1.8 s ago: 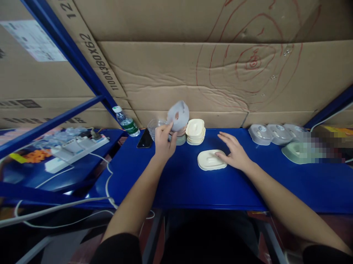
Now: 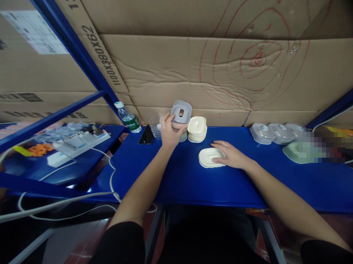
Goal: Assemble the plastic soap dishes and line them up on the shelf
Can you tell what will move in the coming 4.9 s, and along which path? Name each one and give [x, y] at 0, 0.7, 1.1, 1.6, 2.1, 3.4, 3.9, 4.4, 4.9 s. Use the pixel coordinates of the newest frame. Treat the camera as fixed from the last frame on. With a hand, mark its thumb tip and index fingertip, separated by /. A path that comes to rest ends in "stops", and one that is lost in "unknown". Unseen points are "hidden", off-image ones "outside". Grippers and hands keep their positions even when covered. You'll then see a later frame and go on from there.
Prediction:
cream soap dish base: [212, 158] [212, 156] [214, 146] [199, 130] [199, 123] stops
clear soap dish lid: [262, 132] [262, 132] [262, 132] [262, 132] [262, 132] [215, 148] [218, 148] [217, 137] [153, 113]
gray slotted soap dish tray: [262, 135] [262, 135] [262, 135] [262, 135] [262, 135] [214, 152] stops
left hand: [186, 127]/[174, 115] [198, 145]/[197, 136] [206, 158]/[208, 152] [191, 130]/[196, 135] [207, 145]/[205, 145] [208, 163]/[208, 143] [208, 156]/[209, 148] [207, 155]/[204, 150] [155, 120]/[148, 114]
right hand: [214, 161]/[210, 145] [222, 167]/[215, 151] [223, 151]/[222, 139] [210, 159]/[208, 139] [206, 153]/[207, 133] [220, 160]/[215, 141] [235, 145]/[227, 145] [250, 129]/[231, 136] [243, 131]/[228, 137]

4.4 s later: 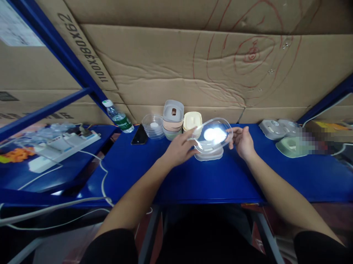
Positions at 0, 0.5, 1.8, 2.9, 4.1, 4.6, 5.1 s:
clear soap dish lid: [212, 135] [144, 112] [151, 122] stops
gray slotted soap dish tray: [208, 151] [208, 151] [212, 144] [203, 147] [201, 153] stops
cream soap dish base: hidden [208, 150] [211, 145] [228, 139] [196, 132] [200, 133] [193, 126]
left hand: [202, 153]/[199, 149] [147, 119]/[139, 113] [189, 142]/[185, 129] [200, 162]/[200, 142] [192, 136]/[188, 141] [201, 145]/[197, 142] [194, 133]/[194, 139]
right hand: [244, 126]/[226, 134] [238, 128]/[223, 135] [215, 151]/[217, 127] [229, 146]/[229, 136] [210, 155]/[211, 130] [209, 152]/[207, 136] [210, 149]/[210, 133]

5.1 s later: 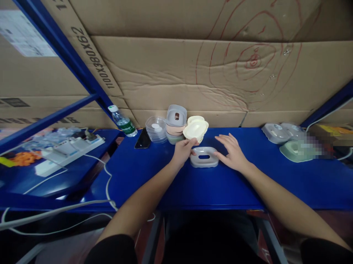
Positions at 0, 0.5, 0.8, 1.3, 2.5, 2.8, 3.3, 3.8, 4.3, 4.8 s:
gray slotted soap dish tray: [204, 157] [204, 157] [204, 157] [204, 157] [206, 148] [199, 148] [214, 142] [183, 111] [177, 114] [177, 113]
left hand: [197, 137]/[197, 143] [194, 143]/[193, 143] [194, 147]/[192, 141] [198, 150]/[196, 136] [198, 153]/[201, 142] [189, 145]/[192, 138] [202, 160]/[202, 144] [183, 129]/[174, 120] [182, 126]/[170, 113] [183, 136]/[170, 122]
right hand: [214, 153]/[213, 138] [212, 150]/[212, 135] [208, 143]/[208, 133] [203, 145]/[203, 129] [220, 146]/[216, 146] [213, 150]/[211, 150] [231, 131]/[226, 144] [226, 132]/[219, 136] [222, 135]/[217, 139] [237, 130]/[239, 126]

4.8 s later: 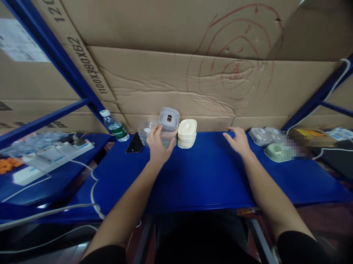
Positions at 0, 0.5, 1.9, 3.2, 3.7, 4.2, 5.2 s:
clear soap dish lid: [260, 135] [253, 135] [199, 157] [139, 116] [148, 129] stops
gray slotted soap dish tray: [260, 138] [254, 138] [199, 163] [199, 163] [199, 163] [198, 161] [208, 148]
left hand: [174, 139]/[162, 126] [178, 145]/[172, 132] [192, 162]/[194, 150] [143, 129]/[134, 124] [145, 130]/[138, 123] [171, 144]/[169, 139] [196, 163]/[197, 150]
right hand: [225, 134]/[227, 130] [234, 138]/[239, 134] [204, 168]/[197, 150] [208, 147]/[208, 138] [205, 151]/[203, 142] [204, 174]/[195, 152] [226, 134]/[217, 141]

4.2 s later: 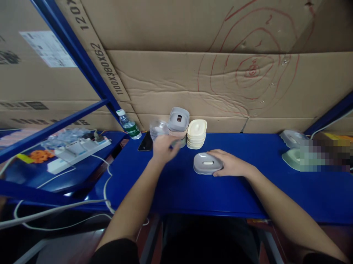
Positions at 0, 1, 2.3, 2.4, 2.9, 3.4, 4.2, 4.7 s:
gray slotted soap dish tray: [208, 163] [219, 150] [181, 115] stops
cream soap dish base: [208, 164] [208, 164] [208, 164] [208, 164] [209, 163] [213, 150] [206, 137] [197, 126]
left hand: [181, 144]/[179, 139] [206, 165]/[207, 152] [180, 125]/[177, 118] [181, 126]/[178, 118] [204, 164]/[204, 155] [199, 155]/[202, 151] unknown
right hand: [214, 178]/[205, 153] [240, 137]/[229, 143] [225, 141]/[224, 137] [224, 142]/[224, 137] [217, 177]/[208, 157] [230, 150]/[223, 140] [203, 157]/[208, 135] [204, 136]/[212, 119]

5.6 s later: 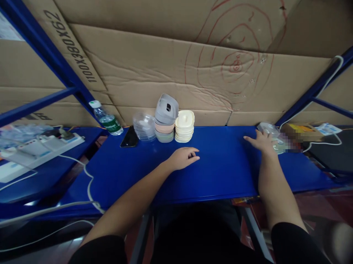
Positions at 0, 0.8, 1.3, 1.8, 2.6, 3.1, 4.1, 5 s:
clear soap dish lid: [277, 144] [202, 147] [199, 147] [203, 135] [142, 121] stops
green slotted soap dish tray: [277, 146] [202, 150] [198, 155] [198, 155] [198, 155] [200, 153] [175, 151] [170, 151]
cream soap dish base: hidden hidden hidden hidden [198, 154] [199, 152] [198, 159] [192, 115]
left hand: [199, 158]/[200, 153] [199, 160]/[196, 140] [193, 152]/[195, 141] [192, 154]/[188, 147] [139, 124]/[129, 114] [197, 164]/[197, 144] [168, 138]/[167, 143] [157, 151]/[154, 153]
right hand: [243, 134]/[254, 129] [206, 162]/[201, 142] [212, 147]/[205, 141] [219, 139]/[210, 137] [208, 146]/[205, 141] [203, 165]/[199, 144] [205, 175]/[195, 152] [190, 124]/[198, 119]

